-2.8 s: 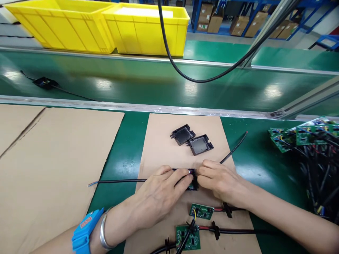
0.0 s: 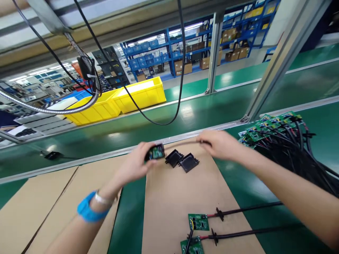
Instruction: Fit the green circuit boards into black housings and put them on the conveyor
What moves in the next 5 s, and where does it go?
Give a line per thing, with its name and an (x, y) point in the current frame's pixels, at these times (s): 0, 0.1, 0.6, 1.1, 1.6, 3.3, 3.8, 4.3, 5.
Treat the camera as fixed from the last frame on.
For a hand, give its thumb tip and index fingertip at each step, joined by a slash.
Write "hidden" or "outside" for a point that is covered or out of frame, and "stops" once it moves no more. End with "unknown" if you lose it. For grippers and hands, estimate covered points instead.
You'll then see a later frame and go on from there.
black housing with wired circuit board: (155, 152) (153, 130) (111, 140) stops
black plastic housing: (189, 163) (189, 163) (188, 163) (182, 185) (178, 187) hidden hidden (185, 194) (182, 192)
green circuit board with cables: (199, 222) (199, 222) (199, 222) (189, 210) (180, 183) hidden hidden (185, 190) (183, 194)
left hand: (156, 159)/(157, 145) (154, 138)/(153, 127) (186, 173)/(182, 156) (191, 221)/(189, 206) (182, 194)/(176, 186) outside outside unknown
right hand: (202, 143)/(197, 143) (203, 123)/(200, 119) (211, 210)/(212, 204) (204, 206)/(205, 211) (184, 184)/(180, 184) unknown

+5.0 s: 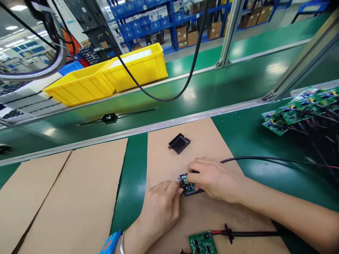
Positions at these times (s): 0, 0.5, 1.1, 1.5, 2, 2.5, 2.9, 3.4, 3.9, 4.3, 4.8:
black plastic housing: (191, 184) (192, 183) (186, 185) (190, 185) (194, 181) (189, 179) (185, 178) (184, 178) (193, 180) (195, 180) (194, 186)
green circuit board with cables: (190, 183) (191, 181) (189, 182) (188, 184) (192, 179) (187, 178) (183, 177) (182, 176) (193, 180) (195, 179) (195, 186)
left hand: (178, 189)/(181, 191) (175, 190)/(180, 186) (177, 191)/(181, 194) (180, 194)/(185, 188) (190, 198)/(195, 194) (187, 199)/(196, 193) (187, 198)/(195, 194) (185, 197)/(198, 181) (186, 200)/(199, 178) (192, 199)/(200, 181) (194, 201)/(198, 178)
right hand: (196, 182)/(193, 184) (199, 183)/(195, 187) (186, 198)/(190, 195) (199, 201)/(188, 176) (203, 194)/(194, 178) (215, 171)/(210, 173) (207, 177)/(208, 186) (213, 175)/(216, 188) (208, 179)/(210, 184) (207, 179)/(208, 183) (208, 181)/(205, 179)

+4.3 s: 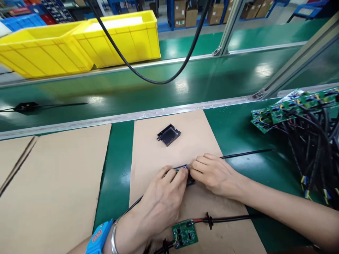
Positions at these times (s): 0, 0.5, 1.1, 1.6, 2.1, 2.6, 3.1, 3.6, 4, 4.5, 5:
black plastic housing: (183, 176) (181, 178) (178, 178) (128, 79) (102, 94) stops
black plastic housing: (168, 135) (168, 135) (168, 135) (168, 135) (177, 170) (177, 186) (175, 189) (175, 179) stops
green circuit board with cables: (184, 176) (181, 178) (178, 178) (128, 79) (102, 94) stops
green circuit board with cables: (185, 234) (185, 234) (185, 234) (185, 234) (185, 236) (190, 210) (174, 200) (175, 179) stops
left hand: (177, 192)/(187, 174) (180, 194)/(185, 172) (179, 203)/(172, 167) (133, 101)/(125, 79) (171, 180)/(176, 157) (185, 218)/(183, 215) (176, 207)/(173, 199) (167, 193)/(168, 171) (167, 193)/(168, 172) (164, 187)/(162, 198) (156, 185)/(163, 174)
right hand: (194, 172)/(195, 176) (194, 174)/(192, 172) (195, 173)/(191, 172) (209, 81)/(207, 70) (205, 224)/(201, 223) (205, 199)/(207, 206) (186, 199)/(180, 198) (181, 179)/(181, 177) (183, 176)/(181, 181) stops

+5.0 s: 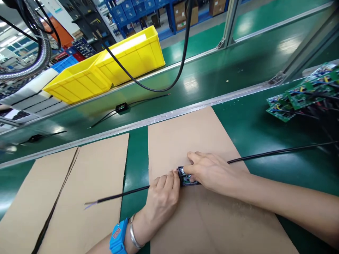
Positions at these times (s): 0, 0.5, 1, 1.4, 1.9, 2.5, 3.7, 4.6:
black plastic housing: (189, 176) (189, 178) (189, 177) (191, 176) (190, 178) (189, 177) (189, 175) (159, 150)
green circuit board with cables: (188, 176) (187, 180) (187, 180) (190, 176) (189, 178) (187, 178) (187, 174) (157, 153)
left hand: (171, 181)/(177, 171) (173, 179)/(178, 179) (177, 187)/(183, 179) (186, 191)/(195, 179) (184, 193)/(194, 183) (189, 195)/(197, 185) (186, 196)/(202, 184) (152, 160)/(153, 140)
right hand: (193, 173)/(192, 176) (180, 179)/(182, 169) (190, 191)/(188, 168) (196, 187)/(190, 171) (198, 193)/(191, 169) (205, 174)/(209, 180) (207, 172)/(206, 176) (216, 133)/(212, 133)

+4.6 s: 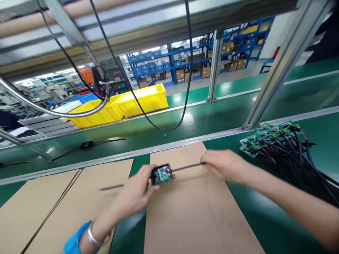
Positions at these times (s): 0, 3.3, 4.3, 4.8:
black plastic housing: (162, 174) hidden (79, 157) (79, 157)
green circuit board with cables: (162, 174) hidden (79, 156) (79, 156)
left hand: (155, 183)/(158, 165) outside outside unknown

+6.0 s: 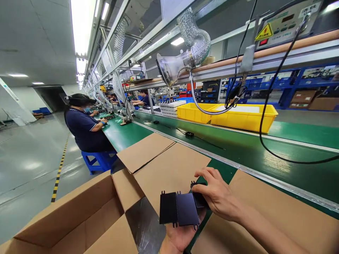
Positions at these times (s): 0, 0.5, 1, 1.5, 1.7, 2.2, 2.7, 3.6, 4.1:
bunch of three black housings: (184, 207) (230, 213) (277, 241) (273, 236) stops
left hand: (175, 203)/(186, 198) (235, 206)/(233, 212) (286, 249)/(289, 247) unknown
right hand: (204, 188)/(195, 195) outside/(278, 249) outside unknown

